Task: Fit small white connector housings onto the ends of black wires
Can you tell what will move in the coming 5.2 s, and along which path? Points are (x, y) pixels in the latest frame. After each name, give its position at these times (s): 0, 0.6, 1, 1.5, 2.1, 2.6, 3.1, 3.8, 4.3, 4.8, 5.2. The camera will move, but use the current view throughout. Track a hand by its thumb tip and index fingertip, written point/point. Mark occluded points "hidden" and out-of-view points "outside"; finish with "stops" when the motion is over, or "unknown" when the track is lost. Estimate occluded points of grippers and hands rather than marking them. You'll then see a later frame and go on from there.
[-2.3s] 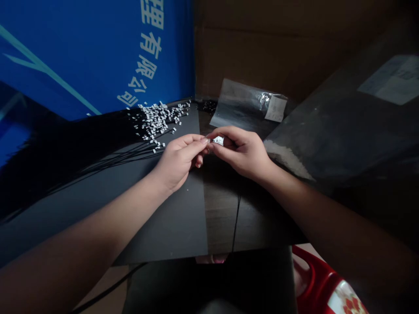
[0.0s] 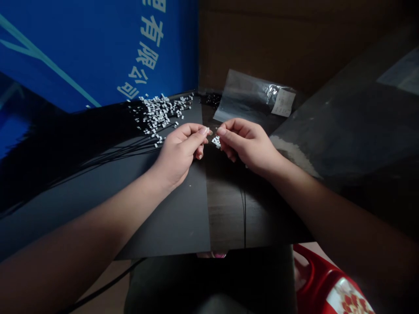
thin black two-strand wire: (244, 208) (253, 206) (252, 207) (262, 208) (212, 137) stops
right hand: (211, 128)/(220, 137) (211, 129)/(219, 139) (205, 140)/(212, 144) (207, 137)/(218, 137) (205, 138)/(216, 143) (205, 137)/(215, 143) (205, 137)/(217, 143) (216, 141)/(219, 146) (211, 143)/(216, 147) (210, 141)/(217, 145) (206, 148)/(216, 138)

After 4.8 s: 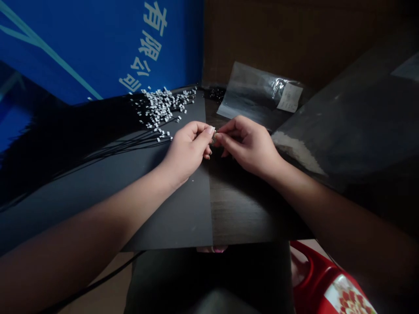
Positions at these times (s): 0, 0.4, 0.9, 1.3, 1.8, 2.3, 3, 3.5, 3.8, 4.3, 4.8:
right hand: (214, 136)/(221, 139) (210, 142)/(220, 133) (209, 146)/(217, 129) (214, 139)/(217, 142) (217, 137)/(220, 140) (216, 137)/(219, 140) (218, 137)/(220, 139) (218, 138)/(221, 140) stops

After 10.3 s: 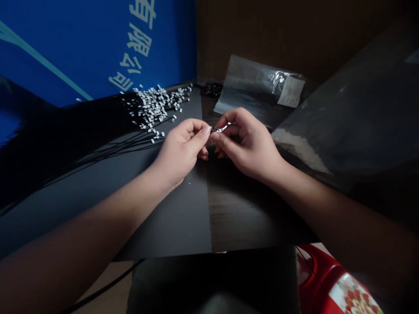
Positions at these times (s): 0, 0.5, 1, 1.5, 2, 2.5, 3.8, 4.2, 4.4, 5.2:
left hand: (208, 130)/(210, 134) (211, 129)/(210, 134) (211, 130)/(209, 135) (211, 130)/(209, 136) (210, 130)/(209, 137) (210, 131)/(209, 138) (207, 128)/(206, 135) (211, 130)/(209, 134) (215, 131)/(210, 134) (214, 138)/(210, 142)
right hand: (207, 138)/(219, 131) (204, 140)/(219, 131) (213, 138)/(218, 141) (211, 138)/(215, 144) (213, 143)/(214, 145) (217, 142)/(216, 146) (207, 140)/(214, 141) (214, 136)/(218, 138) (216, 136)/(219, 137) (218, 141)/(219, 139)

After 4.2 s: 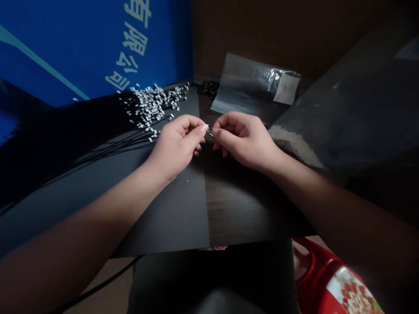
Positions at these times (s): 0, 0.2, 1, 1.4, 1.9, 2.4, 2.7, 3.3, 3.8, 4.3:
small white connector housing: (206, 126) (207, 127) (206, 134) stops
left hand: (208, 128)/(206, 132) (211, 128)/(207, 132) (210, 136)/(207, 140) stops
right hand: (211, 133)/(215, 136) (212, 133)/(216, 135) (215, 139)/(216, 137) (216, 141)/(215, 138) stops

